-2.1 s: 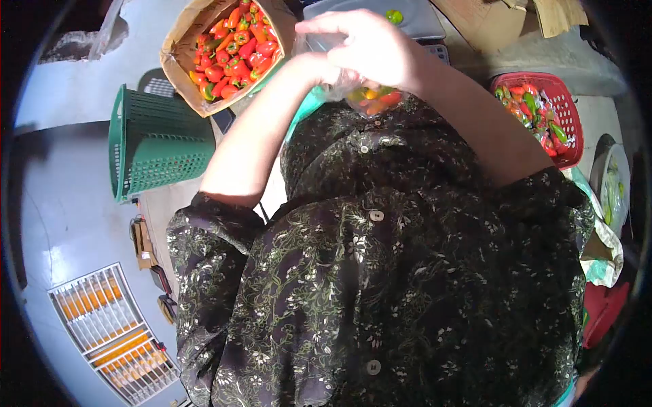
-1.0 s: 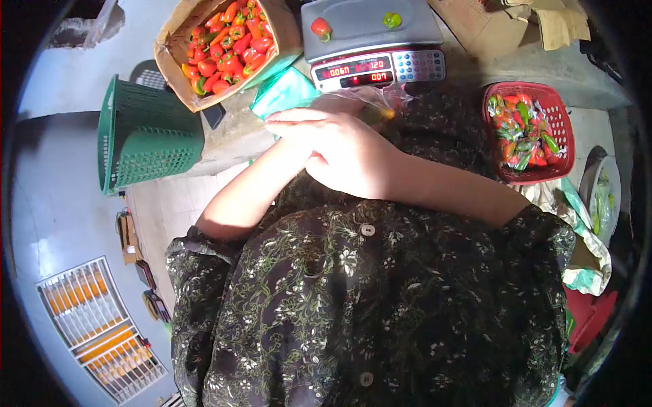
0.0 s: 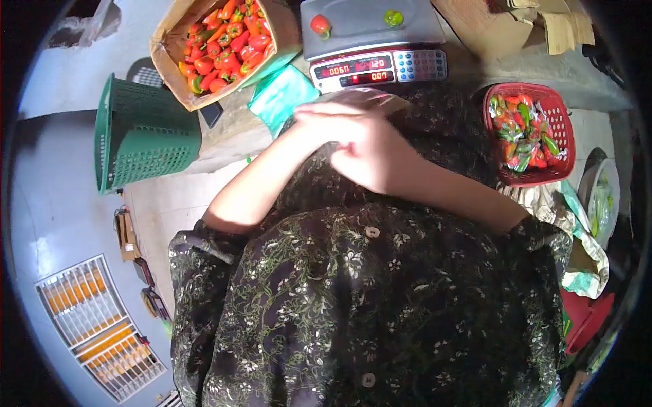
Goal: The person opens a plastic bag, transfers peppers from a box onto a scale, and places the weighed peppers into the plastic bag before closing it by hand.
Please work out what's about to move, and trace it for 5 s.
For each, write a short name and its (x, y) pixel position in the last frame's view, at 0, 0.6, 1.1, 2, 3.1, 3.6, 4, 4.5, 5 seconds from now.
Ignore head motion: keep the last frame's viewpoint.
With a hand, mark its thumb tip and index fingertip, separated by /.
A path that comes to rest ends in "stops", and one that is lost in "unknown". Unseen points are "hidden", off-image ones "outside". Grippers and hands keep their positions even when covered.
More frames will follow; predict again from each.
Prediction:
clear plastic bag of peppers: (365, 102) (386, 91) (376, 73) (397, 90) (427, 36) (406, 58) (365, 58) (372, 77) (372, 73)
small red pepper: (321, 25) (311, 23) (347, 55) hidden hidden hidden hidden hidden hidden
green and orange pepper: (393, 18) (393, 18) (393, 18) (393, 18) outside (372, 17) hidden hidden hidden
left hand: (383, 123)/(392, 116) (336, 37)/(325, 22) (364, 67)/(371, 48) (399, 107)/(400, 101) outside (363, 12)/(393, 10) (373, 89)/(362, 88) (376, 96)/(371, 91) (374, 91)/(371, 86)
right hand: (338, 149)/(308, 123) (422, 94)/(394, 54) (392, 51)/(372, 21) (408, 76)/(382, 39) outside (407, 5)/outside (383, 24)/outside (374, 43)/(335, 6) (362, 45)/(323, 8)

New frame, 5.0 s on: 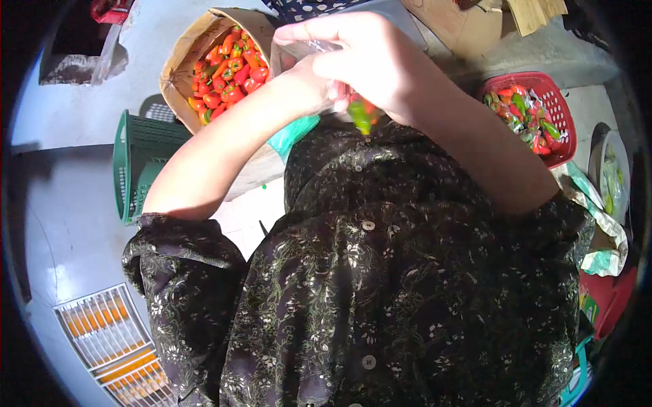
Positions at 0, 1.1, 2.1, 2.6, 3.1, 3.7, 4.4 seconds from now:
clear plastic bag of peppers: (344, 92) (353, 94) (346, 142) (360, 174) (369, 171) (366, 170) (341, 124)
left hand: (357, 107)/(355, 103) (358, 101)/(359, 96) (338, 88)/(343, 98) (367, 91)/(364, 71) (368, 164)/(367, 132) (369, 126)/(370, 109) (330, 138)/(361, 143)
right hand: (314, 72)/(285, 47) (324, 51)/(290, 25) (332, 143)/(324, 106) (336, 151)/(337, 159) (334, 134)/(326, 116) (355, 159)/(348, 144) (347, 95)/(346, 79)

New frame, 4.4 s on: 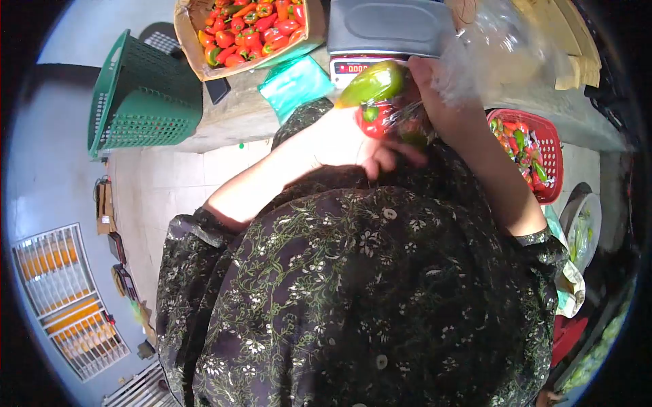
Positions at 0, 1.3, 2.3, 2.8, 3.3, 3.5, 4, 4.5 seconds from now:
clear plastic bag of peppers: (389, 102) (416, 96) (416, 173) (414, 182) (401, 184) (392, 176) (181, 48) (310, 37)
left hand: (374, 112)/(400, 127) (361, 85)/(390, 85) outside/(222, 12) (347, 150)/(355, 132) (345, 143)/(343, 135) (353, 165)/(340, 164) (242, 94)/(281, 97) (311, 90)/(315, 122)
right hand: (410, 77)/(410, 61) (455, 48)/(429, 63) (389, 135)/(388, 158) (384, 144)/(378, 167) (370, 162)/(348, 154) (368, 147)/(346, 137) (256, 32)/(234, 18) (325, 46)/(322, 46)

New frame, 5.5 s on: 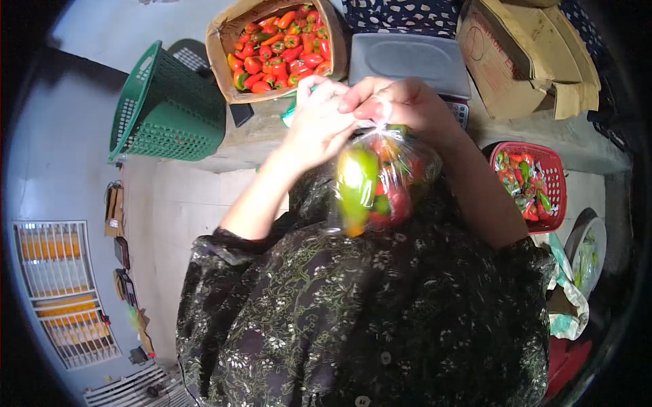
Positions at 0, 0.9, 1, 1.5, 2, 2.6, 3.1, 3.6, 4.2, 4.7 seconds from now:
clear plastic bag of peppers: (383, 178) (379, 146) (356, 139) (279, 107) (347, 135) (399, 178) (261, 26) (363, 135) (385, 169) (393, 193)
left hand: (355, 114)/(360, 111) (335, 111)/(334, 107) (343, 110)/(336, 113) (359, 113)/(363, 115) (354, 104)/(339, 106) (376, 151)/(370, 147) (325, 49)/(335, 42) (351, 91)/(354, 84) (390, 124)/(390, 120) (391, 156)/(391, 154)
right hand: (369, 103)/(351, 107) (364, 108)/(356, 109) (369, 93)/(362, 92) (359, 76)/(326, 80) (367, 106)/(371, 107) (376, 129)/(380, 132) (348, 27)/(323, 21) (377, 95)/(366, 87) (405, 127)/(404, 123) (400, 158)/(394, 160)

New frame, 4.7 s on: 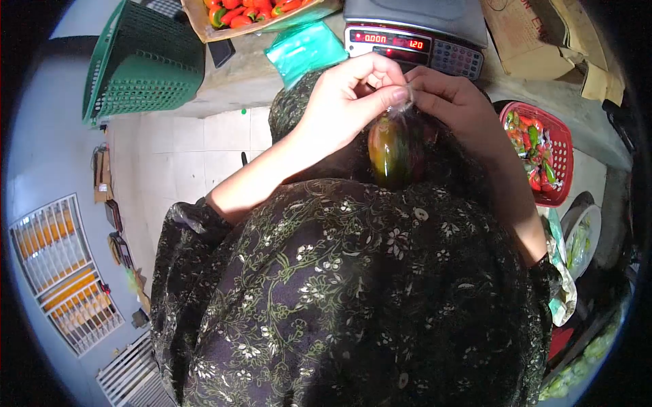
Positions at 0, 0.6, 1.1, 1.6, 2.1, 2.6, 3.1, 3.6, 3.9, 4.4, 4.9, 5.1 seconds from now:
clear plastic bag of peppers: (399, 146) (379, 147) (384, 147) (393, 149) (387, 155) (381, 165) stops
left hand: (400, 96)/(400, 93) (375, 92)/(370, 82) (360, 115)/(379, 85) (367, 106)/(369, 99) (371, 120)/(372, 104) (362, 136)/(359, 120) (363, 131)/(357, 117) (356, 129)/(357, 121) (354, 127)/(358, 116) (357, 124)/(356, 113) (344, 125)/(351, 126) (343, 127)/(353, 127)
right hand: (412, 101)/(402, 102) (375, 105)/(384, 102) (378, 101)/(374, 100) (379, 109)/(380, 106) (370, 124)/(381, 124) (369, 143)/(375, 136) (366, 136)/(371, 130) (376, 128)/(372, 120) (377, 124)/(373, 117) (374, 129)/(374, 125) (365, 129)/(369, 127) (367, 129)/(374, 126)

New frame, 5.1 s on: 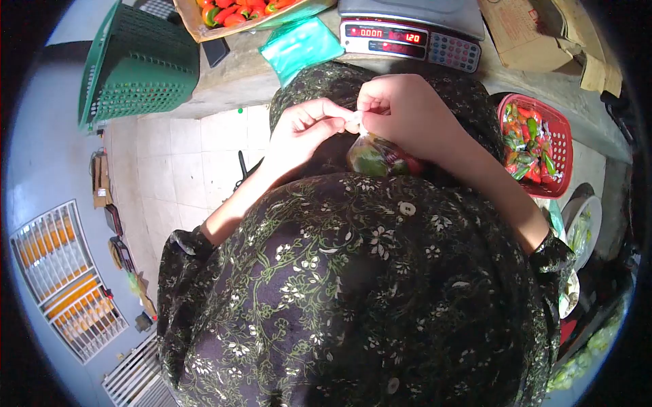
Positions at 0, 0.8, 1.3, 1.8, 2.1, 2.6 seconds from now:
clear plastic bag of peppers: (382, 158) (382, 160) (383, 158) (387, 160) (389, 157) (397, 150)
left hand: (341, 121)/(351, 121) (355, 123)/(357, 121) (351, 116)/(354, 112) (350, 110)/(363, 109) (361, 117)/(368, 116) (369, 109)/(370, 103)
right hand: (366, 122)/(373, 119) (369, 114)/(379, 115) (368, 111)/(372, 108) (378, 123)/(376, 125) (381, 121)/(378, 115) (373, 112)/(365, 114)

